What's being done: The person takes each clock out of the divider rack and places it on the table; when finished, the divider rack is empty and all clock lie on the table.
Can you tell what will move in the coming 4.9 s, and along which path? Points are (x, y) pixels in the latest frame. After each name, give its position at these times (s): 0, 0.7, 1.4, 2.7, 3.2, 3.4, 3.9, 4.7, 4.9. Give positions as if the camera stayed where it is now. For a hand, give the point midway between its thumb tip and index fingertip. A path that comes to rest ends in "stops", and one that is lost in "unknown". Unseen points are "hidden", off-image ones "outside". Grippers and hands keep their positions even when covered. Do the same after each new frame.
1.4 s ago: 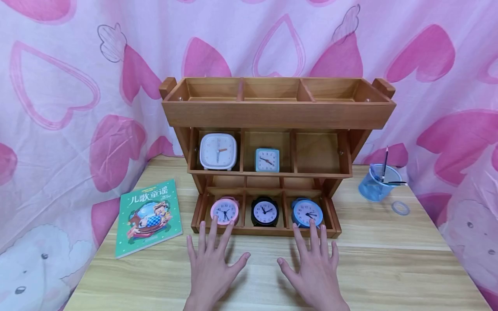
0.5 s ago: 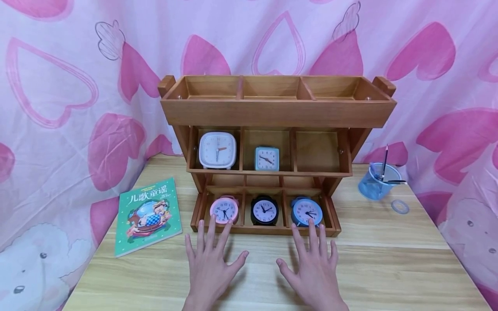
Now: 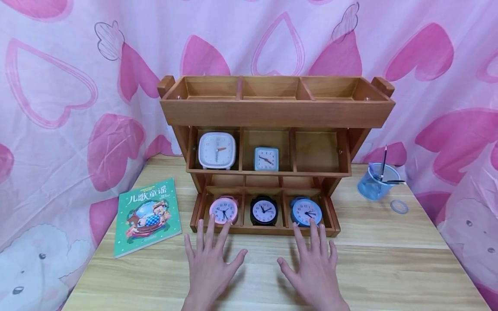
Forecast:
blue round alarm clock: (307, 213) (304, 212) (304, 211) (361, 212) (356, 216) stops
left hand: (237, 237) (201, 211) stops
right hand: (288, 242) (302, 212) (298, 212) (359, 213) (355, 214) (354, 214) (308, 206) (254, 215) (253, 215)

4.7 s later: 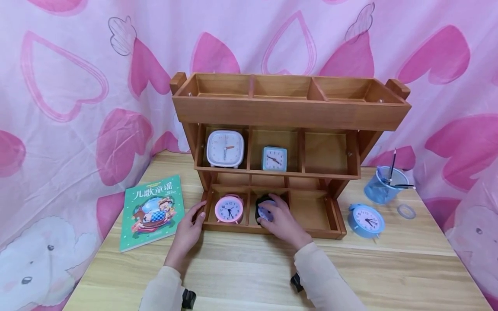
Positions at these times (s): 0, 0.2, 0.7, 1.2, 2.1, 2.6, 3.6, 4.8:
black round alarm clock: (268, 210) (269, 210) (267, 210) (305, 209) (402, 227) stops
right hand: (259, 215) (259, 214) (259, 212) (300, 212) (400, 223) (395, 224) (255, 216) (219, 211)

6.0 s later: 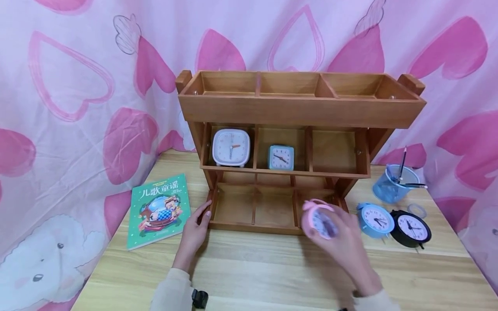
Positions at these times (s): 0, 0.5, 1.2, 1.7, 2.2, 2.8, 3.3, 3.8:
pink round alarm clock: (321, 221) (433, 259) (443, 270) (448, 273) stops
right hand: (316, 225) (430, 255) (440, 270) (434, 240) (338, 173) (282, 151) (281, 151) (297, 147)

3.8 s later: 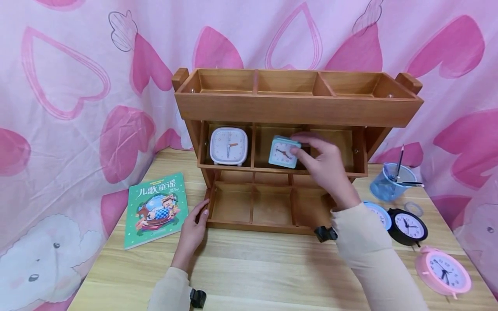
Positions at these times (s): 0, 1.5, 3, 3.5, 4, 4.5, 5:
small teal square clock: (284, 152) (387, 254) (391, 258) stops
right hand: (294, 146) (396, 242) (265, 158) (239, 135) (235, 137) (233, 136) (239, 128)

